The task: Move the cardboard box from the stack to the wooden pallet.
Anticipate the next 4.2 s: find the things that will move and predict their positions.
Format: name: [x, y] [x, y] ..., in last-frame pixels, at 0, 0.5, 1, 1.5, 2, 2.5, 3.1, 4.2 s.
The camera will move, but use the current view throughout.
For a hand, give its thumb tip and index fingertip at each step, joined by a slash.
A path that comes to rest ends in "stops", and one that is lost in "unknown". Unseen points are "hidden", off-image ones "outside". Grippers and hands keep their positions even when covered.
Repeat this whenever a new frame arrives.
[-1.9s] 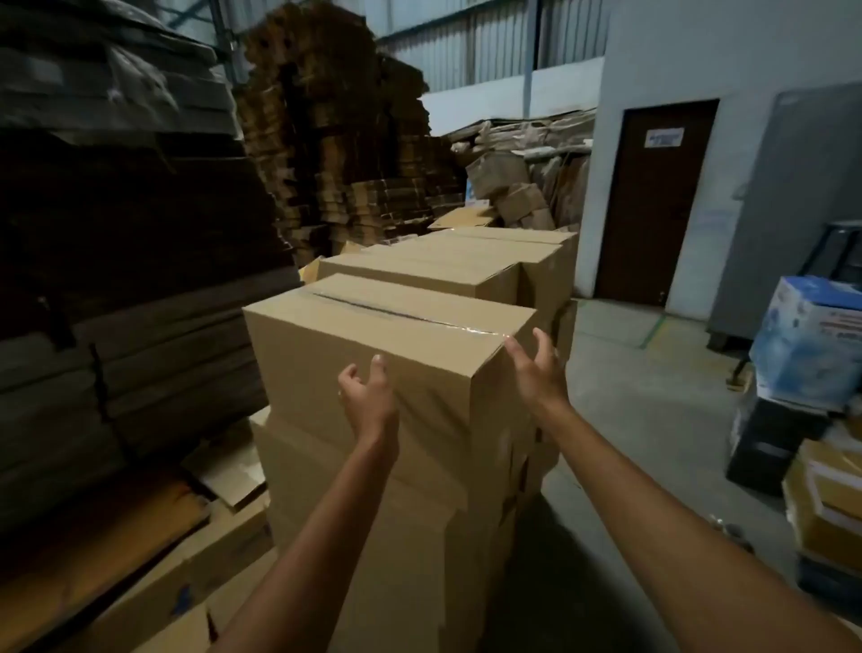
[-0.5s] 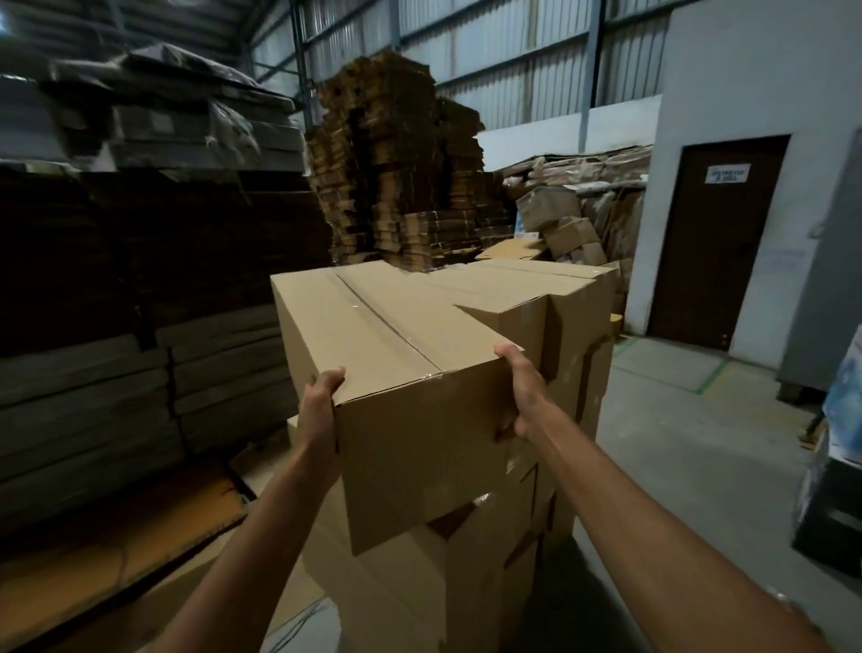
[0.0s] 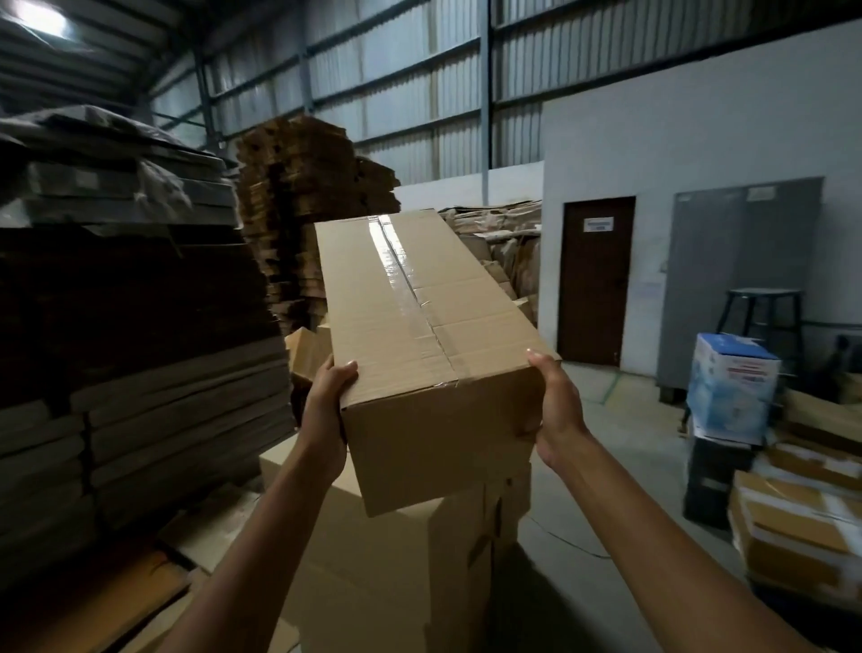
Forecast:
taped brown cardboard box: [424, 350] [706, 424] outside [791, 584] [723, 603] [714, 616] stops
left hand: [358, 364]/[367, 356] [617, 419]/[630, 424] [839, 613]/[847, 626] [732, 563]/[724, 557] [686, 611]/[678, 596] [678, 634]/[676, 619] [677, 631]/[674, 616] [721, 576]/[703, 553]
right hand: [526, 351]/[519, 356] outside/[860, 458] outside outside outside outside outside [741, 589]/[763, 576]

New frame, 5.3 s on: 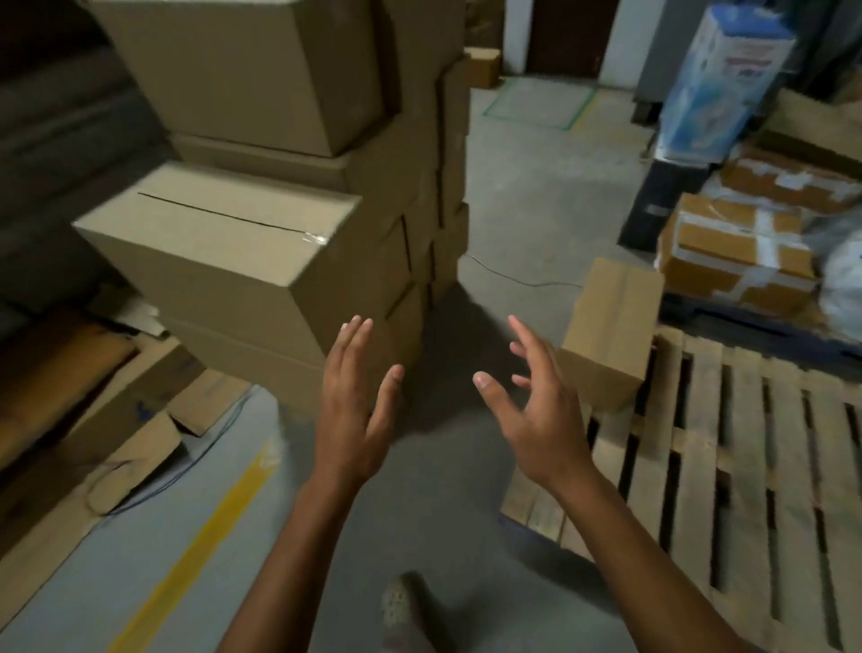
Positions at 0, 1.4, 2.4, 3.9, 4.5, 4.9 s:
taped brown cardboard box: [249, 70] [249, 70] [259, 77] [653, 33] outside outside
left hand: [395, 366]/[370, 318] outside/[237, 5] [203, 13]/[206, 34] [463, 55]/[479, 38] outside outside/[852, 424]
right hand: [483, 372]/[511, 313] outside outside/[316, 15] outside/[861, 127] outside outside

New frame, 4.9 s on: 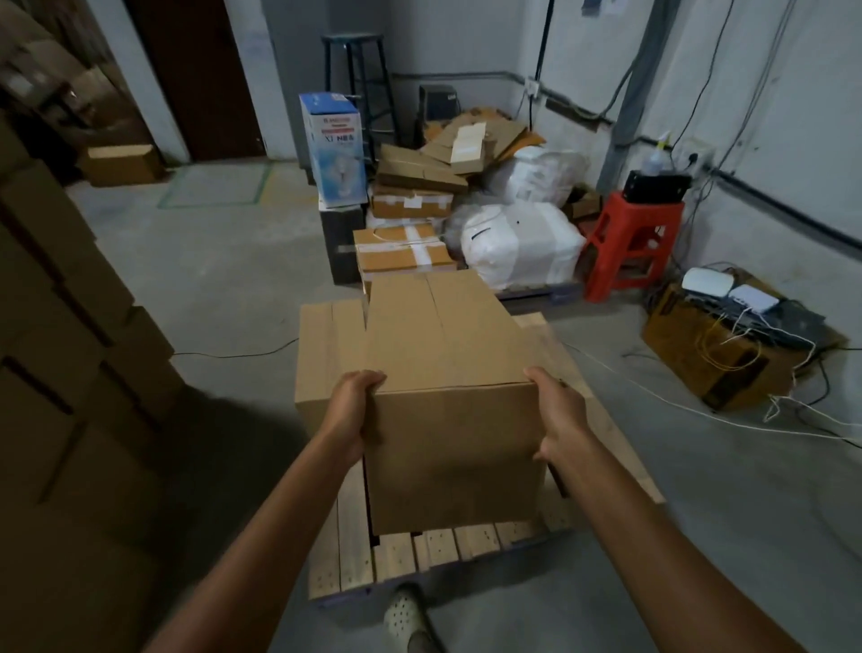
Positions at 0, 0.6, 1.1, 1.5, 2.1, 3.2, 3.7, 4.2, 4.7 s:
taped brown cardboard box: [451, 397] [436, 311] [418, 310] [408, 337] [403, 348] stops
left hand: [383, 373]/[385, 378] [395, 312]/[392, 312] [402, 324]/[381, 324] [394, 360]/[372, 354] [399, 381]/[379, 370] [388, 391]/[369, 372] [386, 377]/[374, 364] [382, 319]/[366, 308] [373, 349]/[348, 325]
right hand: [524, 367]/[531, 388] [480, 298]/[498, 309] [453, 320]/[459, 321] [439, 361]/[442, 359] [433, 373]/[441, 370] [415, 395]/[412, 362] [408, 389]/[409, 359] [406, 332]/[422, 306] [413, 345]/[432, 315]

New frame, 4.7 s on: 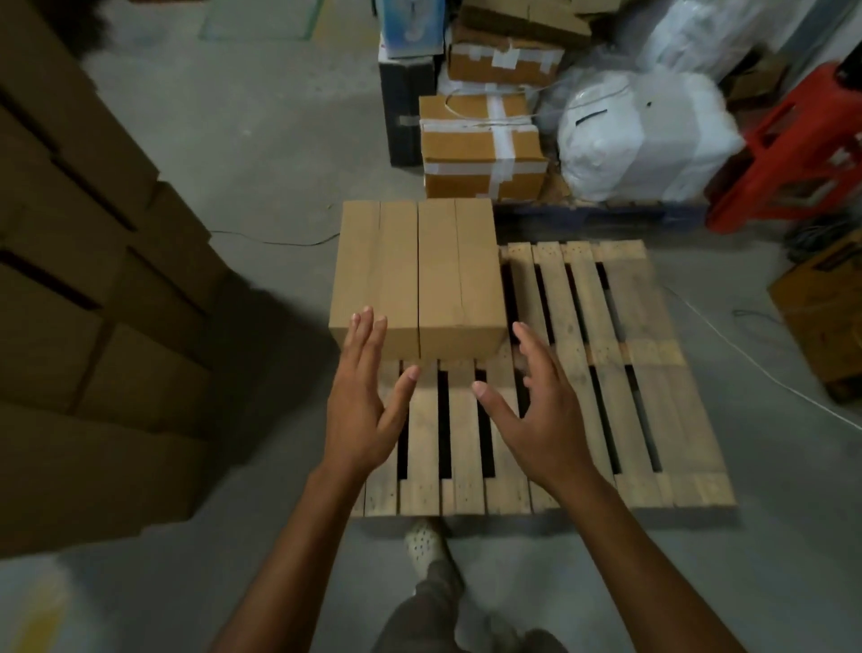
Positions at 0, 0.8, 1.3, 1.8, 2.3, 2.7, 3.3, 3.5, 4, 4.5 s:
left hand: [412, 366]/[380, 312] outside outside outside outside outside outside outside outside unknown
right hand: [477, 382]/[518, 318] outside outside outside outside outside outside outside outside outside

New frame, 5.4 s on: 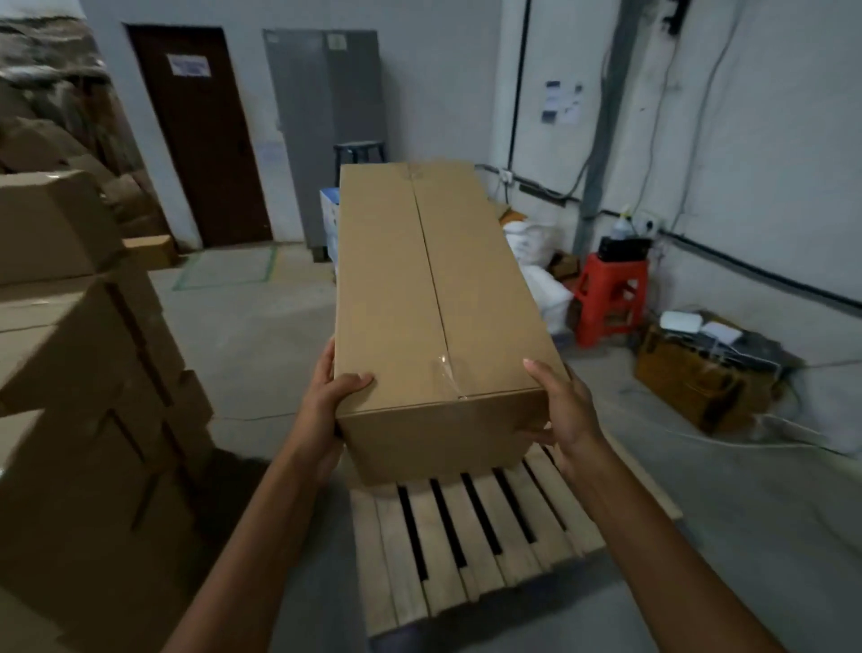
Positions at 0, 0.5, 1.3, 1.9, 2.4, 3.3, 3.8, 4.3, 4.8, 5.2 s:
taped brown cardboard box: [438, 323] [543, 405] [559, 360] [525, 358] [493, 375] [480, 385] stops
left hand: [375, 382]/[357, 339] [509, 406]/[487, 392] [529, 339]/[529, 344] [516, 349]/[498, 345] [494, 384]/[475, 379] [490, 403]/[471, 395] [491, 401]/[471, 396] [491, 403]/[476, 393] [491, 390]/[474, 385] [510, 352]/[493, 345]
right hand: [524, 363]/[525, 360] [628, 391]/[629, 402] [606, 327]/[613, 341] [565, 339]/[567, 346] [528, 380]/[528, 384] [518, 398]/[520, 390] [516, 398]/[519, 385] [512, 396]/[510, 388] [511, 393]/[513, 380] [528, 350]/[530, 339]

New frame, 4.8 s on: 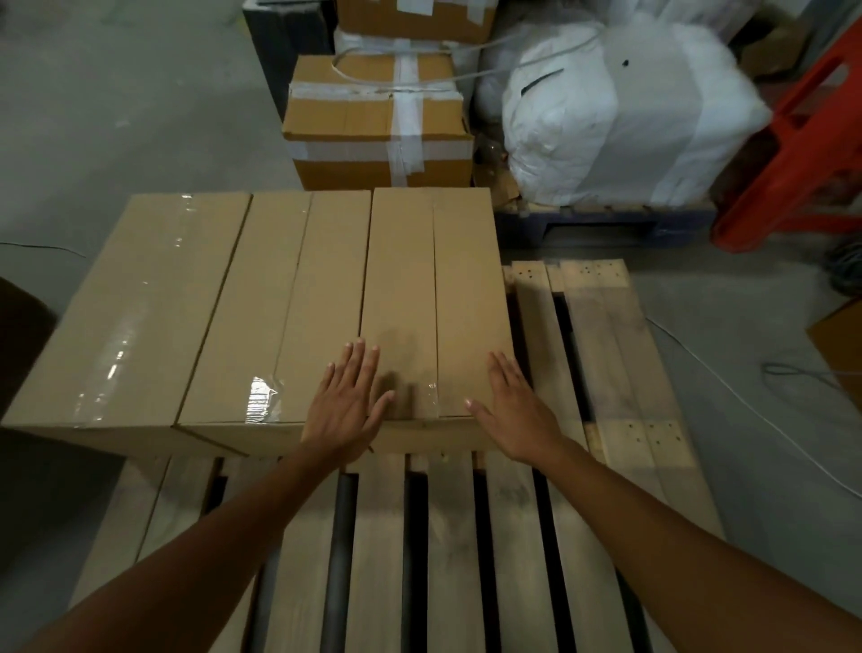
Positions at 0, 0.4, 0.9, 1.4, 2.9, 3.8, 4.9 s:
left hand: [392, 390]/[369, 344] [325, 388]/[300, 291] unknown
right hand: [465, 398]/[491, 350] [429, 427]/[519, 308] unknown

